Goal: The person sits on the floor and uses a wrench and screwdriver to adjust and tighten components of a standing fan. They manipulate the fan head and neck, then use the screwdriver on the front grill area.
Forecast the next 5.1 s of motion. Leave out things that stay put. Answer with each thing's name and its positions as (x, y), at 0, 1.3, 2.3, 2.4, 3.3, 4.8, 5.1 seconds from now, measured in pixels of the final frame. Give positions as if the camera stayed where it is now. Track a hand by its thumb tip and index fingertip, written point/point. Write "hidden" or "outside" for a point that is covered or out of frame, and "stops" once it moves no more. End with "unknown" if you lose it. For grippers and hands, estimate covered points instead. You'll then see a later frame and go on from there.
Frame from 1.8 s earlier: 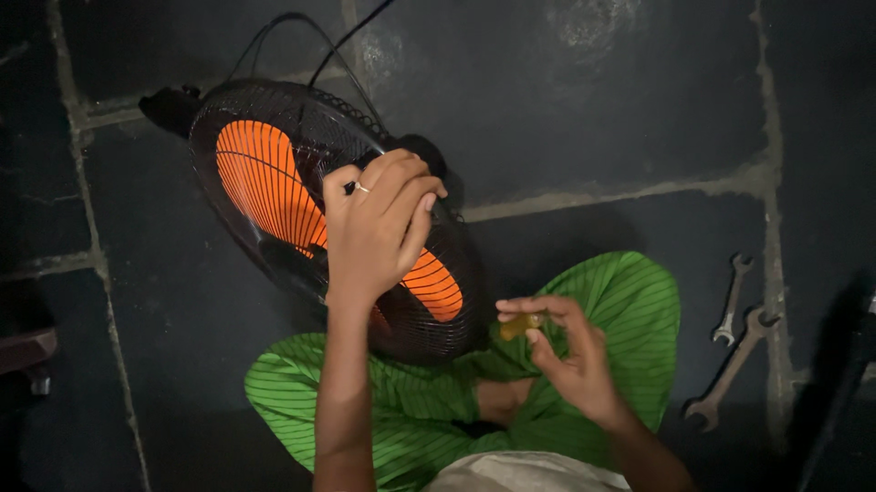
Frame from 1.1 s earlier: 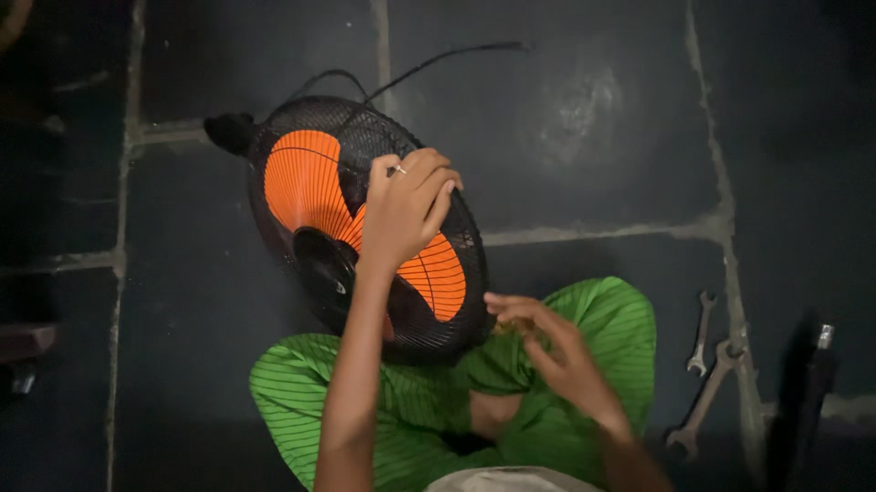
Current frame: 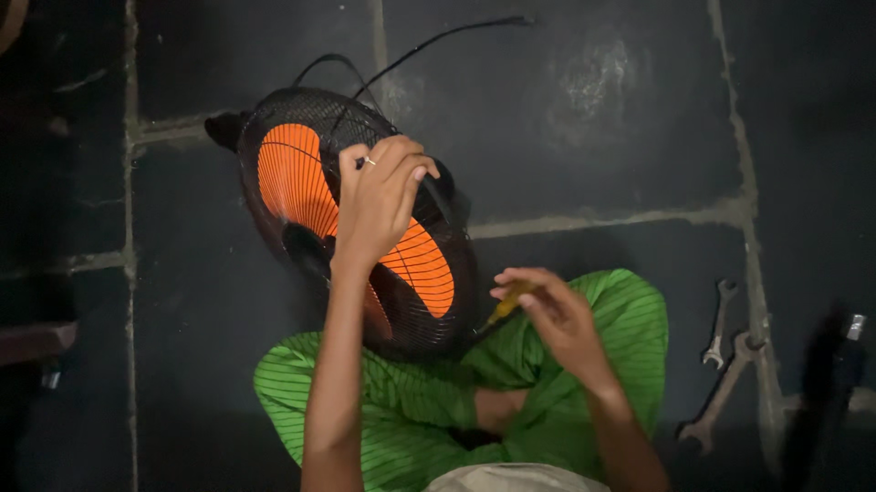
black fan with orange blades: (356, 225) (359, 212) (348, 207) (348, 207) (353, 211) (353, 201) (356, 198)
yellow-handled screwdriver: (504, 307) (477, 339) (494, 318) (501, 315) (495, 312) (548, 281) (533, 278)
left hand: (421, 167)/(429, 172) (385, 118)/(401, 134) (396, 206)/(389, 179) (428, 268)/(417, 245) (466, 314)/(449, 305) (475, 331)/(474, 285) (476, 329)/(474, 286)
right hand: (528, 296)/(517, 275) (449, 332)/(474, 334) (466, 325)/(476, 312) (476, 319)/(479, 307) (462, 307)/(474, 293) (579, 263)/(577, 251) (562, 262)/(560, 249)

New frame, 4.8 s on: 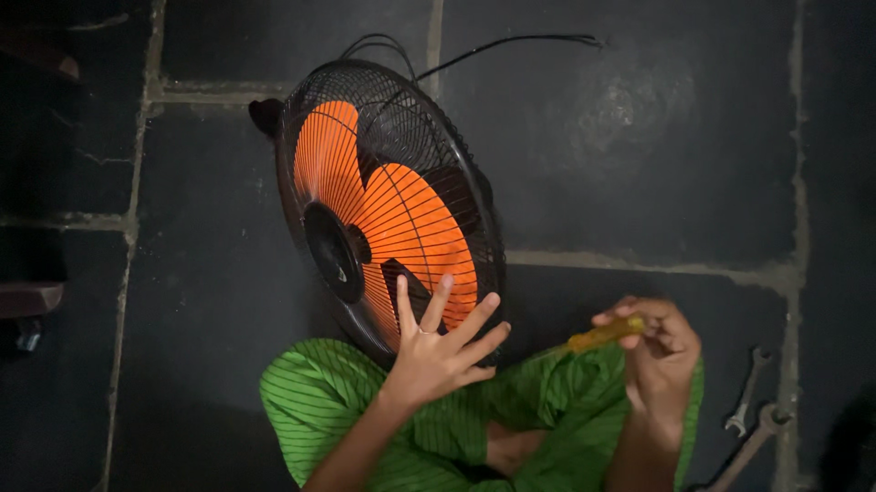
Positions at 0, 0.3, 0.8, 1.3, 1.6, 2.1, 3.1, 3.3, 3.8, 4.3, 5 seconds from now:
yellow-handled screwdriver: (586, 340) (571, 335) (551, 328) (548, 325) (548, 322) (545, 322) (543, 322) (539, 322) (538, 316) (548, 330) (537, 323)
right hand: (623, 327)/(623, 314) (606, 324)/(606, 310) (581, 315)/(583, 297) (571, 313)/(576, 293) (565, 310)/(576, 290) (558, 308)/(571, 289) (549, 308)/(559, 292) (541, 312)/(553, 294) (549, 314)/(549, 284) (568, 323)/(551, 296) (553, 321)/(556, 279)

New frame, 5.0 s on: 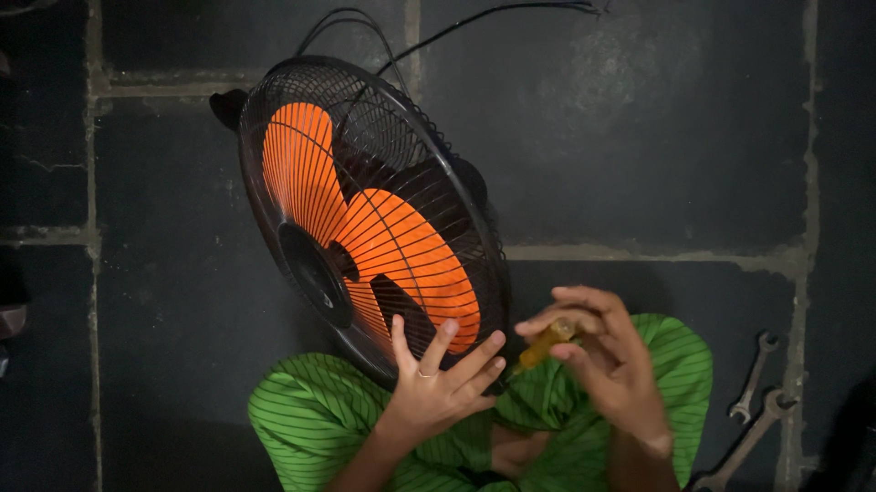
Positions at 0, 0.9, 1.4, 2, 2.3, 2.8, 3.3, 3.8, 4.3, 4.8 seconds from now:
black fan with orange blades: (372, 227) (374, 230) (375, 245) (374, 263) (373, 259) stops
yellow-handled screwdriver: (538, 351) (542, 354) (525, 352) stops
right hand: (555, 348)/(556, 301) (558, 343)/(561, 312) (546, 335)/(543, 305) (535, 340)/(545, 308) (533, 339)/(537, 300) (544, 325)/(543, 298) (541, 323)/(541, 291) (528, 323)/(540, 292) (535, 336)/(533, 302) (541, 322)/(540, 306)

